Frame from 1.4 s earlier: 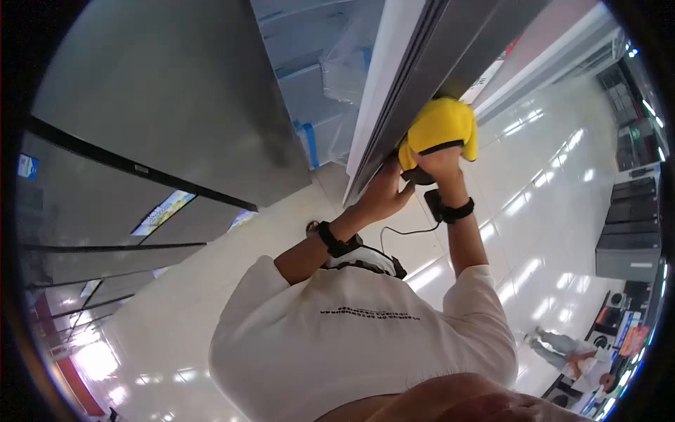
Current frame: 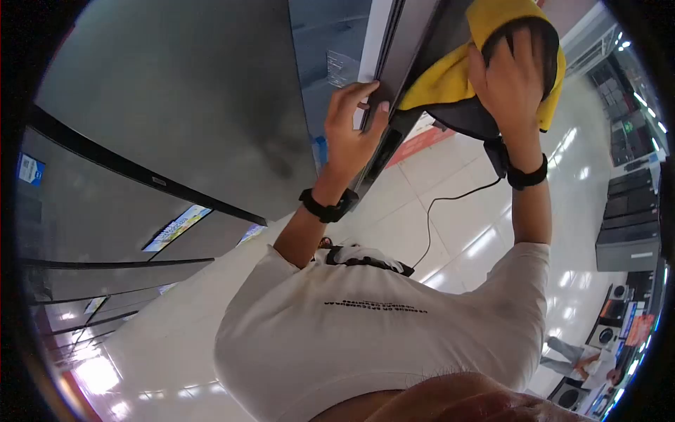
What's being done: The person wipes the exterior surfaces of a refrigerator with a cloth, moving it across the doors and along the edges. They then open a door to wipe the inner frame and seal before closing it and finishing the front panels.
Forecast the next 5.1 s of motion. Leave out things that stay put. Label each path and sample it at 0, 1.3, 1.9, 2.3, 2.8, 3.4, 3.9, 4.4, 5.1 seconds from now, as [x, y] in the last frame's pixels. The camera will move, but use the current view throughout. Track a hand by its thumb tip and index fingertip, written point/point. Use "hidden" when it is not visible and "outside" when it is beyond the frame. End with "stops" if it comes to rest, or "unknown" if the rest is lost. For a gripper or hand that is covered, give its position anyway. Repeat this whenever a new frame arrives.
yellow and gray cleaning cloth: [496, 63] [400, 152] [366, 188] [381, 177] [367, 167] [354, 125] [339, 115] [332, 109] [306, 82]
dark gray refrigerator door with red promotional poster: [427, 63] [416, 100] [418, 109] [413, 121] [407, 95] [403, 59] [405, 46] [399, 40] [395, 49]
left hand: [380, 102]/[376, 85] [352, 158]/[348, 149] [372, 202]/[370, 200] [383, 190]/[380, 192] [359, 192]/[349, 195] [361, 146]/[347, 137] [344, 133]/[341, 130] [341, 124]/[337, 116] [296, 121]/[293, 121]
right hand: [473, 41]/[484, 23] [395, 153]/[407, 152] [368, 189]/[373, 190] [382, 182]/[387, 181] [365, 168]/[373, 168] [348, 130]/[359, 130] [336, 122]/[345, 119] [329, 115]/[336, 110] [298, 90]/[301, 80]

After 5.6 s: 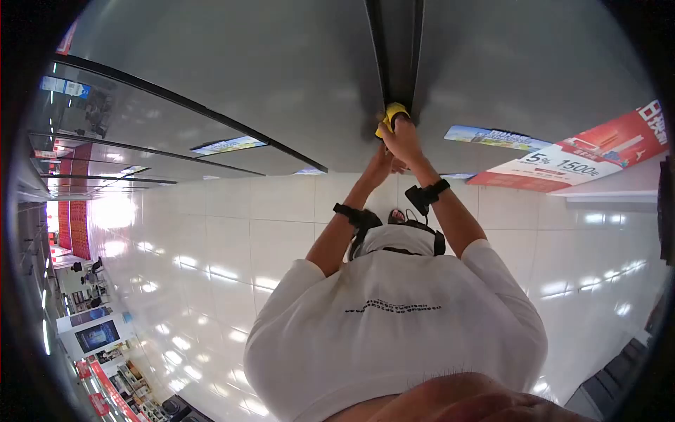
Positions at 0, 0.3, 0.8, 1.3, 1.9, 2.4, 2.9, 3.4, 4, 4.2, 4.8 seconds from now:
yellow and gray cleaning cloth: [394, 115] [390, 80] [392, 122] [386, 86] [356, 163] [239, 233] [309, 223] [340, 217] [287, 241] [286, 243] [314, 236]
plain dark gray refrigerator door: [285, 74] [285, 74] [285, 74] [285, 74] [279, 99] [292, 218] [281, 155] [314, 137] [282, 181] [283, 183] [312, 156]
left hand: [397, 151]/[397, 145] [379, 118]/[372, 104] [389, 147]/[382, 135] [378, 122]/[359, 84] [362, 188]/[340, 162] [248, 209]/[168, 203] [312, 227]/[288, 211] [344, 234]/[339, 222] [307, 259]/[305, 242] [318, 261]/[308, 241] [337, 245]/[335, 232]
right hand: [379, 124]/[392, 122] [375, 88]/[387, 87] [377, 128]/[391, 126] [371, 88]/[384, 86] [342, 188]/[353, 170] [198, 237]/[159, 234] [318, 230]/[310, 226] [331, 239]/[331, 221] [277, 278]/[273, 254] [278, 275]/[277, 260] [314, 247]/[316, 237]

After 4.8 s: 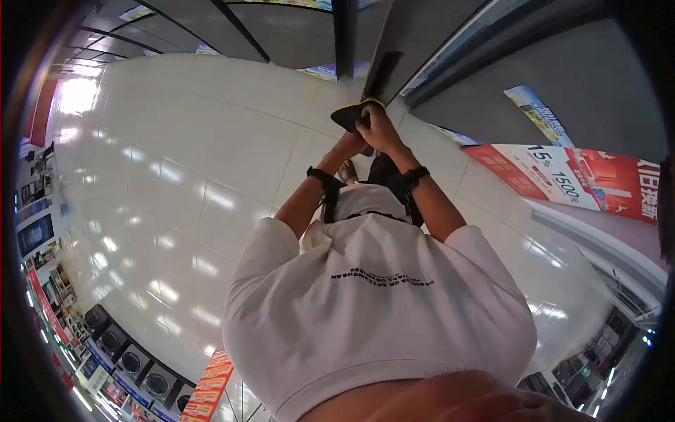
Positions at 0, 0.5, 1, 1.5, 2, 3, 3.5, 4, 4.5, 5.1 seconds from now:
yellow and gray cleaning cloth: [355, 114] [421, 74] [391, 108] [368, 140] [398, 87] [372, 64] [391, 37] [407, 53] [378, 81] [342, 77]
plain dark gray refrigerator door: [395, 37] [401, 15] [405, 30] outside [414, 9] outside outside outside [431, 9] [410, 4]
left hand: [370, 135]/[373, 121] [387, 110]/[392, 88] [376, 124]/[381, 111] [261, 329]/[279, 195] [107, 228]/[63, 211] [376, 112]/[367, 74] [358, 56]/[344, 28] [365, 62]/[350, 28] [375, 107]/[378, 87] [378, 93]/[376, 74]
right hand: [358, 122]/[365, 112] [400, 95]/[408, 64] [385, 119]/[384, 95] [384, 109]/[384, 94] [397, 99]/[392, 82] [380, 85]/[381, 63] [408, 49]/[405, 39] [445, 49]/[439, 54] [401, 69]/[404, 82] [363, 74]/[376, 88]

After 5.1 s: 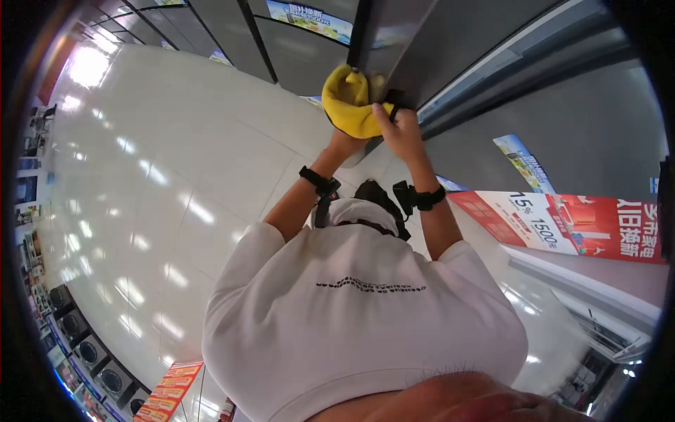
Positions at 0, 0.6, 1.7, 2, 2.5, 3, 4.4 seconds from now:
yellow and gray cleaning cloth: [352, 108] [366, 112] [353, 106] [354, 107] [351, 122] [364, 111] [363, 119]
plain dark gray refrigerator door: [422, 51] [424, 51] [420, 48] [416, 50] [412, 62] [414, 55] [408, 64]
left hand: [381, 128]/[382, 110] [375, 130]/[372, 107] [373, 131]/[373, 110] [377, 129]/[378, 114] [372, 138]/[372, 125] [376, 127]/[379, 109] [381, 132]/[385, 116]
right hand: [373, 108]/[381, 123] [389, 136]/[392, 120] [362, 129]/[368, 124] [357, 133]/[369, 117] [356, 140]/[368, 127] [372, 138]/[386, 120] [381, 156]/[386, 134]

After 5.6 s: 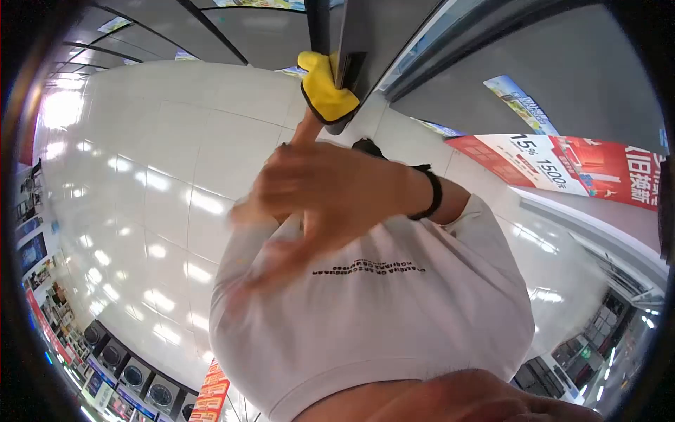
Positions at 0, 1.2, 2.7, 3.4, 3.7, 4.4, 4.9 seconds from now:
yellow and gray cleaning cloth: [327, 91] [318, 90] [310, 77] [346, 51] [359, 79] [404, 64] [426, 50]
plain dark gray refrigerator door: [369, 30] [352, 44] [318, 54] outside [419, 1] outside outside
left hand: [361, 78]/[358, 61] [343, 101]/[338, 92] [339, 83]/[337, 75] [376, 82]/[379, 67] [380, 96]/[386, 86] [408, 77]/[417, 68] [453, 58]/[457, 53]
right hand: [276, 238]/[234, 259] [326, 126]/[328, 113] [336, 118]/[336, 97] [349, 110]/[353, 96] [359, 109]/[362, 97] [418, 76]/[421, 67] [412, 59]/[430, 46]

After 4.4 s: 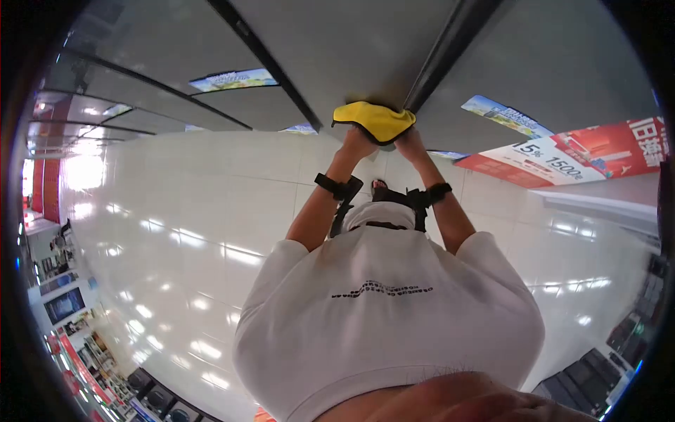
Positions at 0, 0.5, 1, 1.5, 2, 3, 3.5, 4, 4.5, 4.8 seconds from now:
yellow and gray cleaning cloth: [372, 120] [390, 97] [392, 93] [389, 77] [372, 76] [239, 39] [166, 45] [174, 61] [168, 68] [166, 65]
plain dark gray refrigerator door: [353, 51] [385, 16] [400, 7] stops
left hand: [380, 131]/[386, 119] [413, 102]/[416, 95] [408, 96]/[408, 84] [392, 79]/[396, 71] [367, 85]/[368, 70] [253, 53]/[246, 40] [172, 50]/[163, 42] [175, 65]/[162, 59] [165, 79]/[159, 71] [174, 77]/[167, 67]
right hand: [387, 129]/[389, 117] [384, 107]/[398, 87] [383, 102]/[390, 81] [387, 93]/[383, 80] [377, 92]/[383, 84] [249, 41]/[256, 28] [172, 52]/[170, 27] [178, 65]/[187, 48] [163, 71]/[171, 58] [156, 73]/[159, 58]

